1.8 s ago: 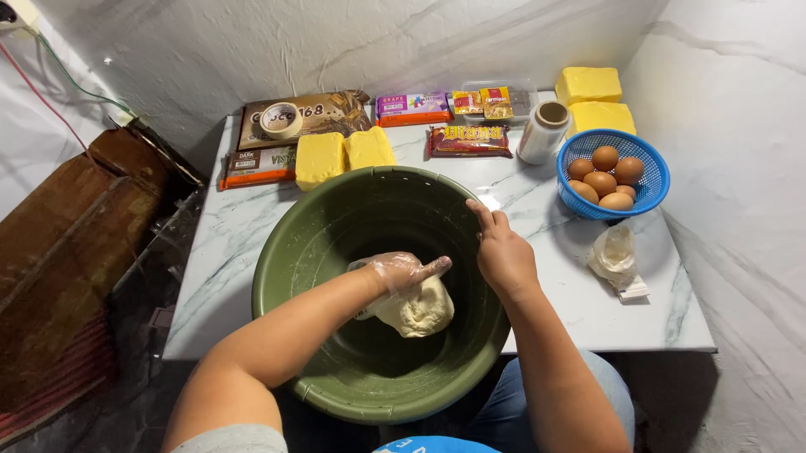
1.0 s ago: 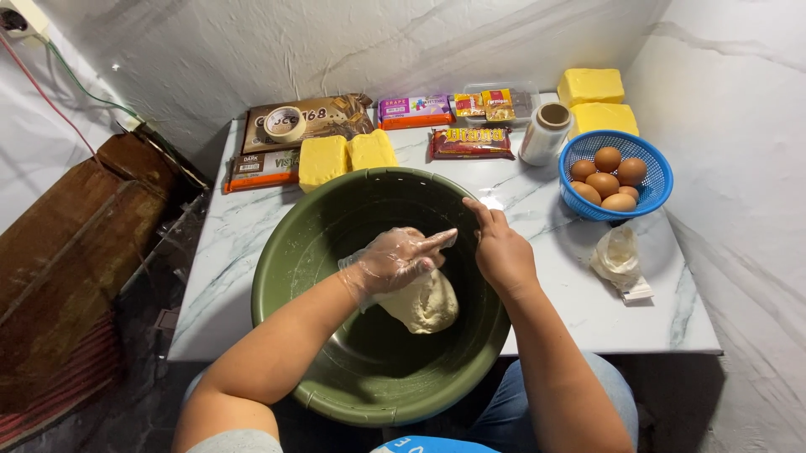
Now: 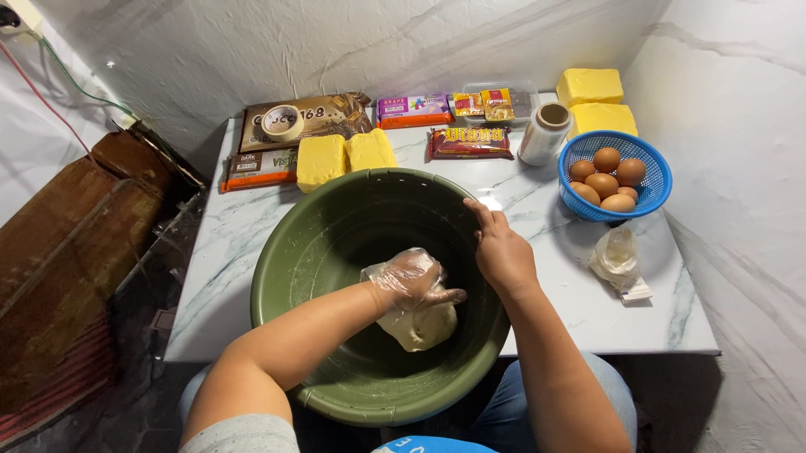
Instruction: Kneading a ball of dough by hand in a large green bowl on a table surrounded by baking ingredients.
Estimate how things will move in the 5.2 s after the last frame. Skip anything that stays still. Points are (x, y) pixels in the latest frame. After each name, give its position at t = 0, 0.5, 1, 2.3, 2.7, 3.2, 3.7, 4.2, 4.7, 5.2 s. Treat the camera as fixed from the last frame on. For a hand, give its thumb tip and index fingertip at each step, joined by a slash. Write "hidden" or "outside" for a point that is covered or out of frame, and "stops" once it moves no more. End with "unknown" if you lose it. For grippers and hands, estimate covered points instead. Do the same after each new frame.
ball of pale dough: (418, 317) (417, 325) (441, 298) (431, 319) (428, 319) (423, 329) (423, 333) (411, 324) (408, 323) (411, 310)
left hand: (467, 294)/(430, 291) (459, 311)/(432, 300) (441, 300)/(415, 292) (469, 311)/(475, 272) (456, 308)/(447, 283) (462, 321)/(437, 307) (457, 343)/(420, 336) (436, 281)/(408, 294) (435, 285)/(417, 284) (416, 372)/(439, 335)

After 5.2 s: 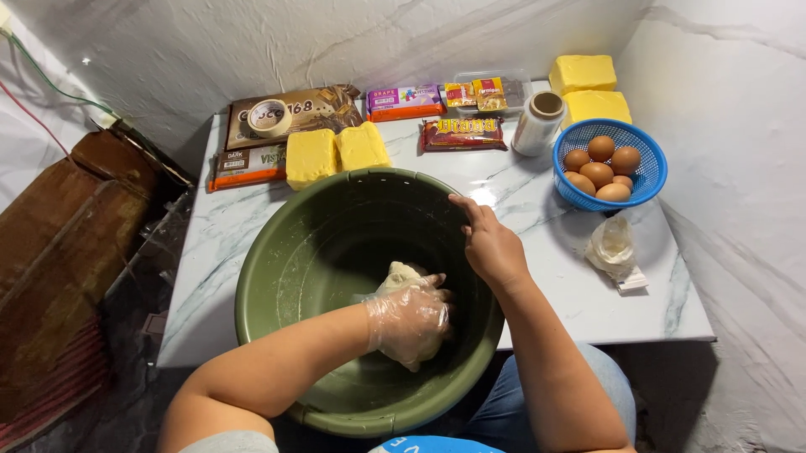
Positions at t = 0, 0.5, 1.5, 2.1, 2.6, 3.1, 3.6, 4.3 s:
ball of pale dough: (408, 308) (411, 309) (436, 294) (400, 316) (405, 313) (407, 306) (405, 302) (398, 292)
left hand: (416, 370)/(438, 332) (434, 340)/(435, 301) (430, 290)/(434, 268) (389, 319)/(386, 308) (404, 309)/(397, 292) (406, 285)/(394, 283) (417, 260)/(396, 281) (432, 369)/(445, 324)

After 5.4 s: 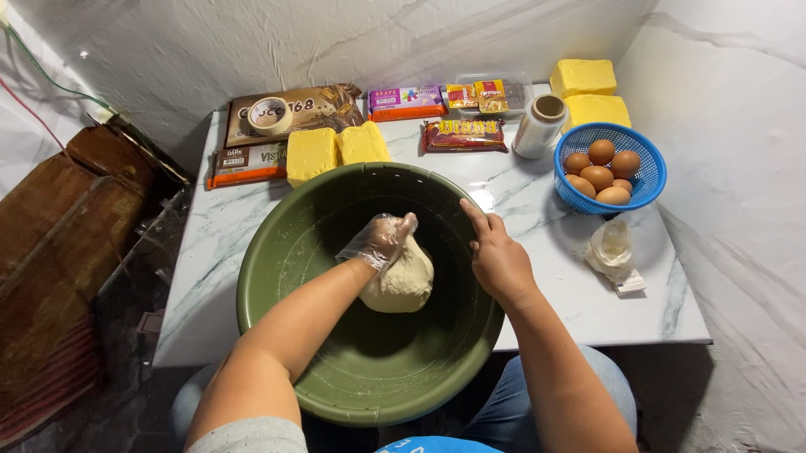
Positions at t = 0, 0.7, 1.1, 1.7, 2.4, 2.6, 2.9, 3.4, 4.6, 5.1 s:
ball of pale dough: (398, 276) (407, 300) (413, 319) (400, 293) (403, 293) (402, 294) (403, 309) (404, 337) (408, 327) (420, 309)
large green plastic bowl: (371, 293) (369, 296) (369, 297) (369, 296) (369, 296) (370, 298) (370, 298) (363, 314) (375, 303) (385, 288)
left hand: (413, 214)/(407, 243) (439, 248)/(424, 273) (467, 277)/(426, 306) (427, 231)/(414, 271) (392, 209)/(382, 250) (424, 227)/(416, 251) (433, 315)/(428, 272) (390, 357)/(409, 326) (422, 326)/(425, 314) (438, 290)/(435, 273)
right hand: (476, 244)/(465, 199) (477, 239)/(466, 198) (476, 238)/(465, 198) (474, 240)/(462, 199) (474, 242)/(462, 199) (474, 242)/(462, 199) (474, 241)/(462, 199) (468, 246)/(453, 206) (476, 258)/(472, 212) (488, 253)/(487, 207)

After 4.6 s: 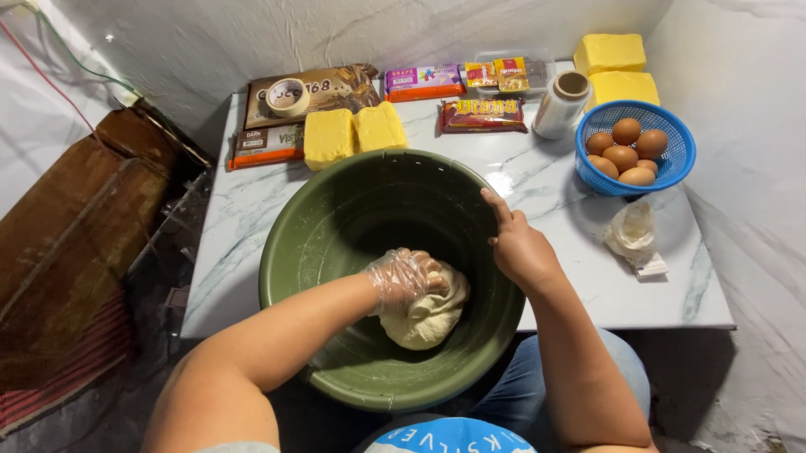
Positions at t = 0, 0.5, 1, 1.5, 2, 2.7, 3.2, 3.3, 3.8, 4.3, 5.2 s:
ball of pale dough: (424, 306) (437, 288) (433, 280) (428, 276) (423, 273) (405, 267) (386, 288) (388, 289) (400, 284) (420, 266) (426, 252)
large green plastic bowl: (392, 281) (402, 266) (398, 264) (398, 265) (397, 266) (399, 265) (399, 276) (399, 276) (401, 274) (409, 264) (407, 263)
left hand: (438, 305)/(441, 294) (455, 270)/(452, 253) (438, 287)/(477, 211) (463, 299)/(487, 267) (460, 296)/(463, 267) (400, 245)/(405, 233) (348, 336)/(353, 301) (364, 335)/(355, 301) (382, 287)/(380, 277) (408, 260)/(404, 253) (422, 249)/(410, 227)
right hand: (494, 238)/(491, 191) (506, 232)/(507, 186) (504, 229)/(502, 183) (502, 226)/(498, 181) (503, 225)/(500, 180) (504, 227)/(498, 180) (500, 230)/(493, 184) (502, 229)/(494, 183) (503, 230)/(497, 185) (514, 228)/(512, 182) (516, 226)/(514, 179)

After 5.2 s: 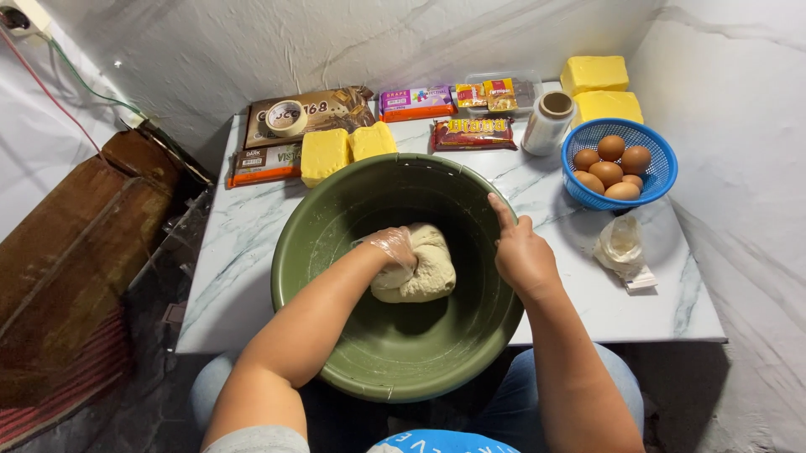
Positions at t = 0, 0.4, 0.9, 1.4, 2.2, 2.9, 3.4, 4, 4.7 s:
ball of pale dough: (417, 266) (416, 266) (411, 267) (415, 268) (452, 275) (431, 286) (427, 271) (421, 265) (420, 262)
left hand: (412, 263)/(402, 242) (411, 271)/(409, 224) (411, 211)/(377, 189) (419, 221)/(395, 242) (492, 319)/(455, 313) (447, 309)/(436, 303) (424, 274)/(410, 267) (421, 262)/(405, 249) (409, 250)/(421, 203)

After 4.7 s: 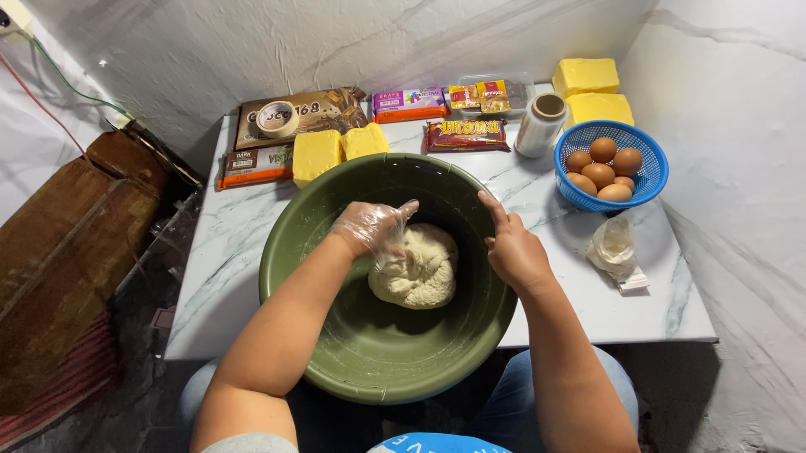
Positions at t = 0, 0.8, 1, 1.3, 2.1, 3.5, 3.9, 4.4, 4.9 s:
left hand: (403, 253)/(414, 205) (390, 179)/(407, 171) (427, 214)/(426, 191) (425, 226)/(424, 203) (452, 219)/(429, 176) (373, 191)/(409, 173) (366, 192)/(398, 164) (341, 184)/(393, 152) (339, 185)/(386, 150)
right hand: (491, 238)/(487, 193) (454, 228)/(464, 200) (398, 278)/(417, 239) (416, 255)/(412, 249) (405, 260)/(404, 260) (393, 278)/(397, 260) (390, 292)/(386, 291) (395, 277)/(398, 268) (387, 295)/(386, 298)

